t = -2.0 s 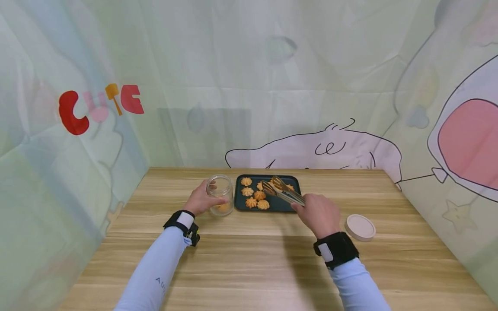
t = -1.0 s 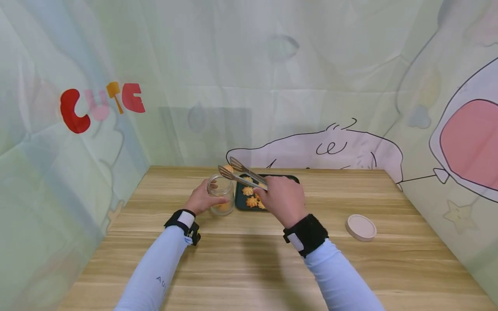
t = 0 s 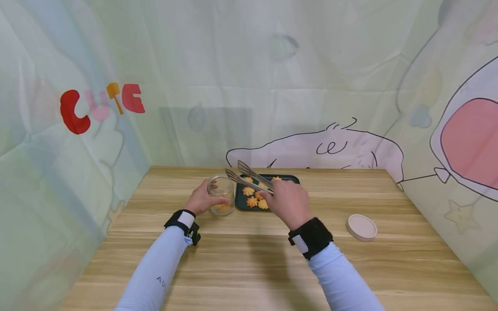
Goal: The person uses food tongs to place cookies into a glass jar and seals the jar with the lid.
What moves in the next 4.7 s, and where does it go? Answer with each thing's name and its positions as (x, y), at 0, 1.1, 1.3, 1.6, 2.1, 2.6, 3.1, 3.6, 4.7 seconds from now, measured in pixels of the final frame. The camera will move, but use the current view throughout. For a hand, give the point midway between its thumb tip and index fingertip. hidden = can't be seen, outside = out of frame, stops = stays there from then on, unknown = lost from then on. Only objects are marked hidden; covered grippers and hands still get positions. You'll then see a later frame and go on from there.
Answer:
metal food tongs: (253, 179) (275, 200) (277, 203) (284, 203) (285, 203) (282, 194) (268, 181) (248, 176) (255, 175)
flower-shaped cookie: (263, 204) (263, 204) (265, 203) (272, 199) (272, 198) (269, 187) (252, 173) (231, 169) hidden
right hand: (272, 197) (294, 214) (296, 217) (301, 217) (303, 218) (300, 210) (287, 199) (270, 192) (274, 192)

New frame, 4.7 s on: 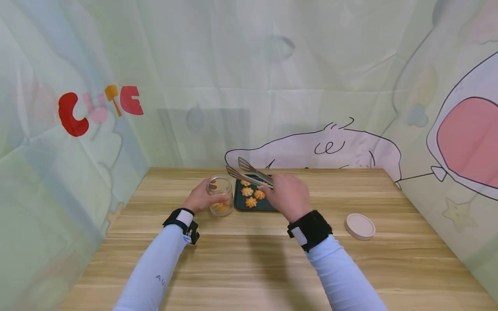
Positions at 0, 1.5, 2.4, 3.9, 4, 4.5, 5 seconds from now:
metal food tongs: (253, 175) (300, 191) (301, 197) (275, 181) (270, 181) (245, 181) (239, 186)
flower-shaped cookie: (288, 189) (288, 189) (292, 189) (261, 169) (255, 168) (227, 171) (221, 178)
right hand: (273, 192) (316, 205) (314, 215) (291, 201) (286, 199) (265, 196) (259, 203)

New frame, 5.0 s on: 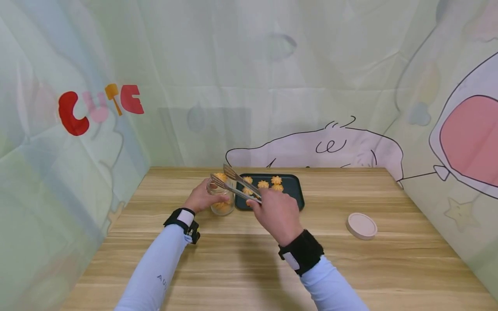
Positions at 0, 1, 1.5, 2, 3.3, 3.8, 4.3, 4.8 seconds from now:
metal food tongs: (240, 185) (261, 188) (265, 200) (266, 205) (266, 197) (266, 192) (256, 177) (238, 177)
flower-shaped cookie: (252, 202) (252, 202) (252, 202) (252, 202) (253, 189) (253, 182) (241, 168) (223, 168)
right hand: (260, 202) (279, 205) (282, 215) (282, 219) (283, 212) (283, 208) (275, 193) (260, 192)

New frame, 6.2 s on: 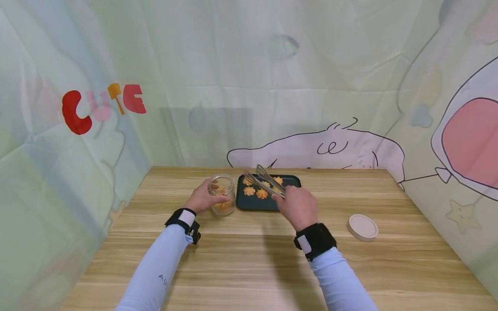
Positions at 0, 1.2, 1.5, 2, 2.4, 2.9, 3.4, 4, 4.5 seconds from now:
metal food tongs: (266, 182) (274, 200) (275, 201) (274, 201) (275, 203) (277, 200) (280, 193) (276, 184) (269, 179)
flower-shaped cookie: (262, 194) (263, 193) (264, 193) (263, 193) (264, 194) (267, 191) (267, 182) (261, 172) (253, 166)
right hand: (284, 201) (290, 216) (289, 218) (289, 219) (290, 219) (292, 216) (294, 210) (291, 202) (285, 198)

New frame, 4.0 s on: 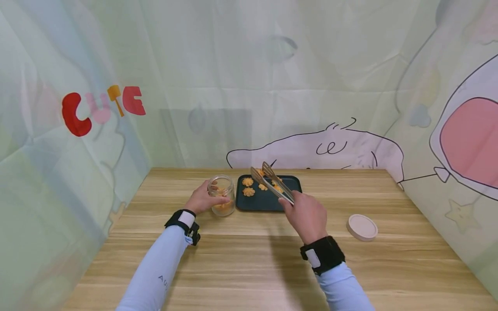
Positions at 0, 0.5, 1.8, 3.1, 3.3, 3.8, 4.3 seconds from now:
metal food tongs: (275, 184) (268, 180) (240, 181) (263, 183) (264, 188) (261, 195) (258, 197)
flower-shaped cookie: (261, 173) (252, 167) (223, 172) hidden hidden hidden hidden
right hand: (290, 203) (284, 198) (258, 198) (279, 201) (280, 205) (277, 210) (274, 207)

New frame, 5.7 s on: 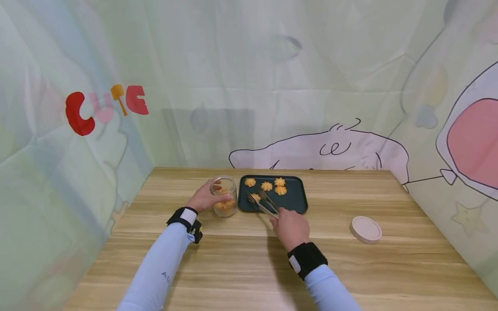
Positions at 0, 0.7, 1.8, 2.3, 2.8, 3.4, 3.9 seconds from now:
metal food tongs: (265, 205) (269, 203) (267, 186) (257, 181) (244, 181) (237, 185) (245, 182)
flower-shaped cookie: (255, 198) (259, 195) (254, 176) (242, 170) (229, 171) (223, 192) hidden
right hand: (280, 217) (284, 213) (283, 199) (273, 194) (263, 194) (256, 197) (263, 194)

